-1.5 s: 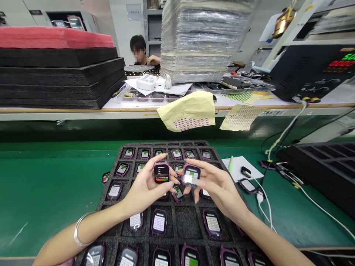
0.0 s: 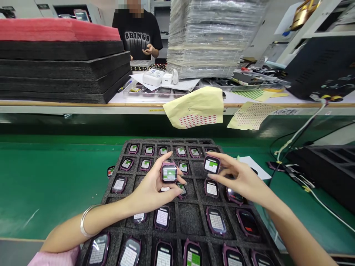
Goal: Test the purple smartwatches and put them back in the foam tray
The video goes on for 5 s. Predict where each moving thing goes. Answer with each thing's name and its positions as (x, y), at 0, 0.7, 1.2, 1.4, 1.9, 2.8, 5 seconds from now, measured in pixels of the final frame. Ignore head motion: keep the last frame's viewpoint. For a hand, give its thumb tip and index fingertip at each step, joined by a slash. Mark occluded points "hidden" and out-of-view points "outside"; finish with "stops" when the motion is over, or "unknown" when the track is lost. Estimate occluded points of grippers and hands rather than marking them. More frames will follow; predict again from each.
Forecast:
purple smartwatch: (169, 173) (202, 170) stops
purple smartwatch: (211, 165) (221, 171) stops
purple smartwatch: (211, 188) (211, 188) (212, 198) (211, 197) (178, 185) (183, 183) hidden
purple smartwatch: (234, 194) (237, 198) (240, 201) (245, 193) (212, 176) (212, 185) hidden
left hand: (182, 189)/(174, 153) (208, 177)/(206, 165) (210, 201)/(211, 194) (213, 207)/(212, 192) (185, 197)/(184, 178) (187, 185)/(192, 172) unknown
right hand: (210, 174)/(206, 154) (240, 199)/(234, 189) (241, 213)/(237, 194) (241, 205)/(238, 181) (216, 193)/(207, 162) (211, 180)/(204, 170) unknown

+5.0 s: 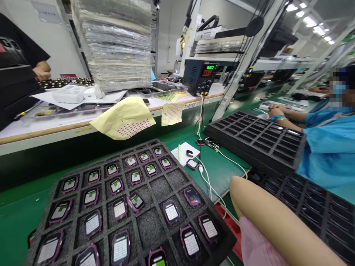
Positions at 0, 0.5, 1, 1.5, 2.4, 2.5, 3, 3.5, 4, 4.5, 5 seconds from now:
purple smartwatch: hidden hidden (23, 217) (115, 194) (115, 195) (115, 196) (113, 197) (123, 201) (159, 182) hidden hidden
purple smartwatch: hidden hidden (136, 172) (142, 177) (140, 180) (141, 181) (135, 188) (161, 180) (173, 175) (165, 176) (165, 176)
purple smartwatch: (136, 201) (136, 201) (136, 201) (136, 201) (136, 201) (136, 201) (136, 201) (136, 201) (136, 201) (136, 201) (131, 195)

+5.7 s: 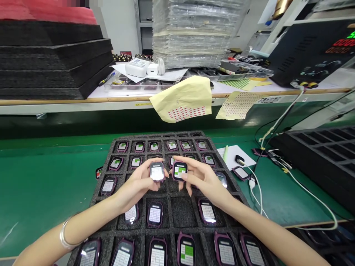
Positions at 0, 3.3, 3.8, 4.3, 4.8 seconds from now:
purple smartwatch: (157, 171) (101, 164) (155, 170) stops
left hand: (159, 185)/(164, 161) (126, 179)/(117, 135) (163, 180)/(162, 150) (160, 174)/(162, 150) (164, 180)/(161, 150)
right hand: (179, 174)/(173, 157) (186, 180)/(177, 153) (183, 171)/(179, 158) (182, 181)/(176, 156) (187, 169)/(178, 157)

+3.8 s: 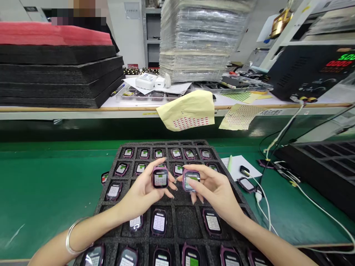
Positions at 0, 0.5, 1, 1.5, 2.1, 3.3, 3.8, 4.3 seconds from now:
purple smartwatch: (160, 177) (160, 177) (160, 178) (157, 176) (158, 181) hidden (166, 192) (166, 192)
purple smartwatch: (114, 191) (114, 191) (114, 191) (114, 191) (114, 191) (109, 195) (119, 186) (135, 172)
purple smartwatch: hidden hidden hidden hidden hidden (134, 192) (149, 187) (166, 181)
left hand: (169, 186)/(168, 157) (166, 180)/(167, 157) (169, 186)/(166, 158) (165, 178)/(166, 160) (169, 197)/(162, 161) (109, 203)/(119, 192) unknown
right hand: (188, 179)/(184, 166) (187, 188)/(181, 164) (191, 177)/(183, 165) (188, 193)/(180, 168) (184, 196)/(176, 171) (137, 201)/(137, 196) unknown

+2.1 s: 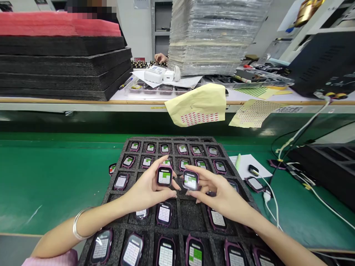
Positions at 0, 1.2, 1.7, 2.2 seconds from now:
purple smartwatch: (164, 176) hidden (171, 187) (171, 187)
purple smartwatch: (121, 181) (117, 185) (129, 178) (146, 166)
purple smartwatch: hidden (141, 185) (156, 181) (174, 176)
left hand: (177, 191)/(170, 156) (118, 193)/(127, 184) unknown
right hand: (191, 192)/(183, 167) (144, 193)/(143, 188) unknown

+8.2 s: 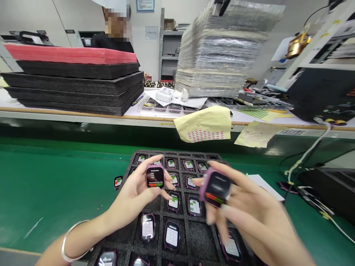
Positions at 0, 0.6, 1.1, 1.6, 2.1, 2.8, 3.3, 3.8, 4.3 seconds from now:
purple smartwatch: (155, 177) (155, 176) (157, 178) (161, 183) (160, 181) (160, 180) (156, 180) (140, 184) (130, 187)
purple smartwatch: hidden (186, 196) (185, 195) (188, 199) (187, 198) (186, 197) (185, 196) (161, 191) (149, 193)
left hand: (163, 185)/(164, 156) (163, 181)/(163, 156) (165, 189)/(166, 161) (169, 187)/(173, 166) (172, 188)/(171, 162) (169, 191)/(170, 162) (166, 190)/(165, 162) (150, 200)/(147, 164) (132, 195)/(138, 179)

